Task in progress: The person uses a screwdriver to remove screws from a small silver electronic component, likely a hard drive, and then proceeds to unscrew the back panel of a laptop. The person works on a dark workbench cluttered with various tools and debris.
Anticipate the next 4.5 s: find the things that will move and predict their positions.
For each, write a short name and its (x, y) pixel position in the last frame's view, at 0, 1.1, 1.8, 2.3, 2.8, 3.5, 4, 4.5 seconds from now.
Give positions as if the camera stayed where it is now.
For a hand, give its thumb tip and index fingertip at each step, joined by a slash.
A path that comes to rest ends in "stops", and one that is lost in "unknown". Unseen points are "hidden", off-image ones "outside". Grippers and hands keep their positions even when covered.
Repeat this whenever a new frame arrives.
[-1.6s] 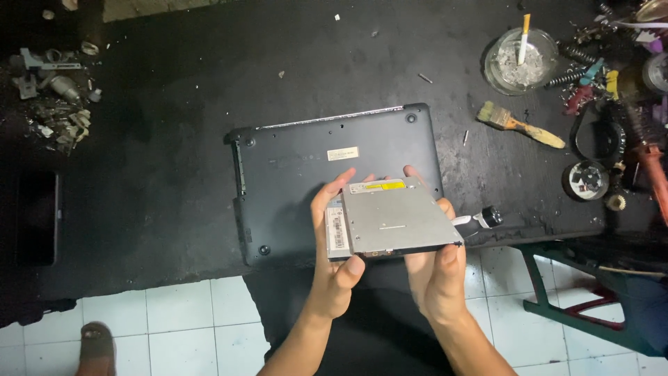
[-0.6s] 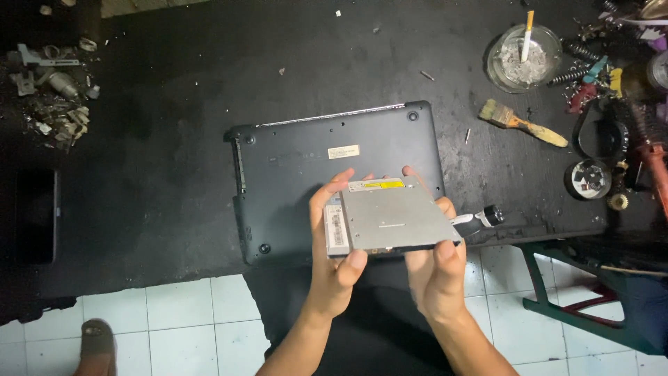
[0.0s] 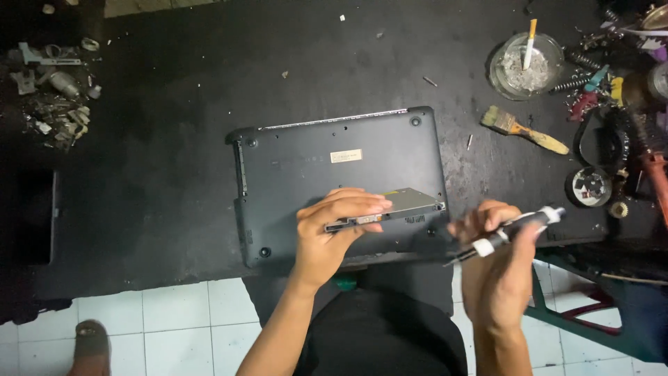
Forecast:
silver optical drive: (390, 206) (400, 196) stops
black and white screwdriver: (507, 235) (439, 284) stops
left hand: (389, 228)/(379, 210) (382, 212)/(395, 199) (384, 212)/(395, 201) stops
right hand: (538, 227)/(489, 233) (413, 266)/(419, 245) (407, 262)/(417, 244) stops

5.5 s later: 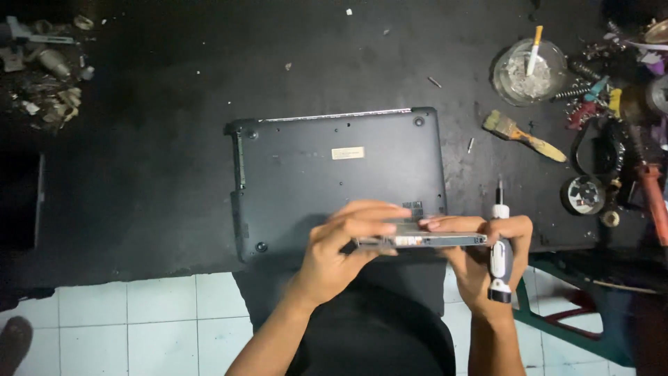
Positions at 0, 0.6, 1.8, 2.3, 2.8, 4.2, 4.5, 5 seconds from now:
silver optical drive: (417, 234) (415, 224) (386, 133) (397, 145) (560, 59) (363, 56) stops
black and white screwdriver: (501, 247) (491, 251) (445, 147) (456, 169) (607, 118) (552, 240) (517, 233) (527, 206)
left hand: (398, 253)/(392, 231) (371, 215)/(366, 209) (366, 126)/(335, 132) (372, 151)/(343, 160) (335, 199)/(332, 161) (338, 201)/(339, 176) (334, 196)/(337, 176) (332, 194)/(336, 177)
right hand: (440, 242)/(485, 240) (436, 236)/(476, 248) (397, 141)/(445, 132) (408, 155)/(461, 152) (564, 77)/(612, 98) (583, 244)/(529, 212) (494, 224)/(494, 217) (476, 204)/(586, 192)

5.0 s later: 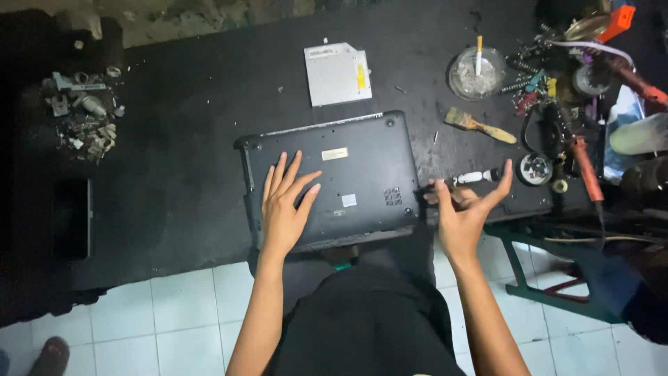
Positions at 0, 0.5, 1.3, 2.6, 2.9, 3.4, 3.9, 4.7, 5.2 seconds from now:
black and white screwdriver: (470, 178) (449, 175) (435, 173) (427, 95) (408, 104) (408, 100) (351, 107) (332, 123) (279, 115)
left hand: (320, 186)/(322, 172) (319, 184)/(320, 172) (312, 184)/(316, 174) (312, 181)/(317, 173) (312, 181)/(317, 172) (312, 180)/(316, 171) (310, 179)/(314, 171) (303, 176)/(261, 146) (302, 178)/(261, 147)
right hand: (433, 181)/(508, 161) (424, 179)/(473, 163) (416, 182)/(451, 164) (406, 103)/(448, 78) (396, 114)/(428, 89) (399, 114)/(424, 86) (338, 126)/(366, 91) (327, 132)/(334, 103) (277, 133)/(284, 95)

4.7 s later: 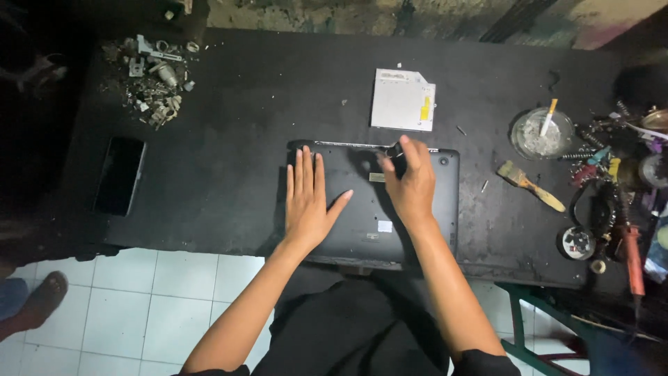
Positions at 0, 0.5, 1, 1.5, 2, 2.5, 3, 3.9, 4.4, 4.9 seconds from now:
black and white screwdriver: (394, 151) (346, 131) (332, 145) (322, 121) (294, 127) (322, 121) (408, 209) (385, 217) (384, 221) (385, 224)
left hand: (352, 194)/(319, 156) (349, 195)/(318, 156) (346, 196)/(318, 158) (347, 196)/(318, 159) (347, 198)/(318, 163) (346, 196)/(319, 159) (350, 193)/(331, 156) stops
right hand: (384, 158)/(404, 136) (337, 147)/(358, 115) (330, 157)/(331, 132) (315, 137)/(335, 97) (291, 146)/(290, 109) (309, 134)/(331, 99) (389, 216)/(432, 194) (377, 224)/(387, 218) (374, 222)/(393, 218) (373, 222)/(393, 222)

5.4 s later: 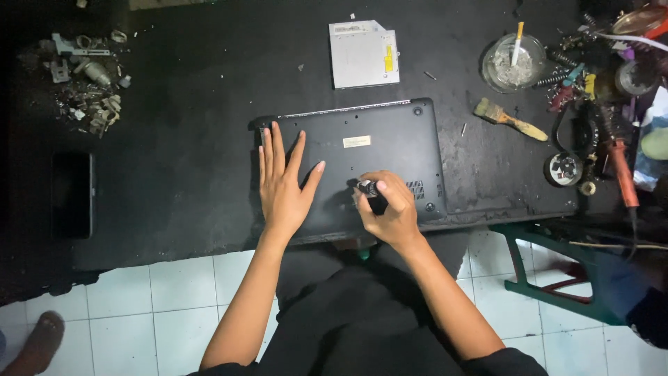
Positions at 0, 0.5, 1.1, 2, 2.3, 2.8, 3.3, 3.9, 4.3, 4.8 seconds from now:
black and white screwdriver: (367, 188) (367, 188) (456, 186) (467, 212) (468, 213) (442, 216) (417, 216) (419, 219) (361, 217) (341, 229)
left hand: (324, 165)/(302, 132) (323, 165)/(304, 133) (323, 164)/(306, 133) (323, 164)/(308, 134) (323, 164)/(307, 135) (323, 164)/(307, 135) (323, 164)/(307, 134) (321, 165)/(307, 137) (320, 165)/(306, 137) (235, 184)/(211, 176)
right hand: (356, 188)/(375, 182) (359, 189)/(377, 183) (423, 190)/(499, 178) (448, 214)/(496, 207) (449, 213)/(495, 208) (419, 218)/(469, 209) (405, 219)/(425, 211) (398, 223)/(446, 208) (351, 225)/(378, 200) (337, 234)/(335, 225)

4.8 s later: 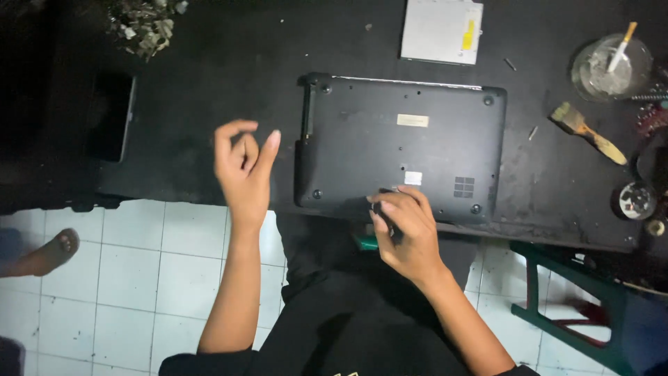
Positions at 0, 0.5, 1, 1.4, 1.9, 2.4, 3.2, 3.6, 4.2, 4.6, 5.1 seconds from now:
black and white screwdriver: (380, 209) (317, 192) (308, 198) (316, 130) (304, 139) (351, 44) (315, 59) (320, 54) (313, 59) (314, 60) (394, 15)
left hand: (278, 136)/(255, 121) (233, 196)/(222, 173) (227, 195)/(228, 229) (227, 199)/(227, 230) (264, 196)/(240, 207) (288, 186)/(296, 185) (352, 137)/(333, 102) (350, 133)/(332, 98) (351, 134)/(332, 98) (352, 134)/(332, 103) (352, 133)/(332, 96)
right hand: (372, 213)/(377, 202) (313, 200)/(319, 178) (311, 205)/(288, 199) (318, 141)/(325, 109) (307, 145)/(293, 124) (330, 63)/(366, 13) (309, 75)/(310, 30) (314, 76)/(318, 25) (314, 79)/(308, 35) (308, 77)/(307, 30) (365, 28)/outside

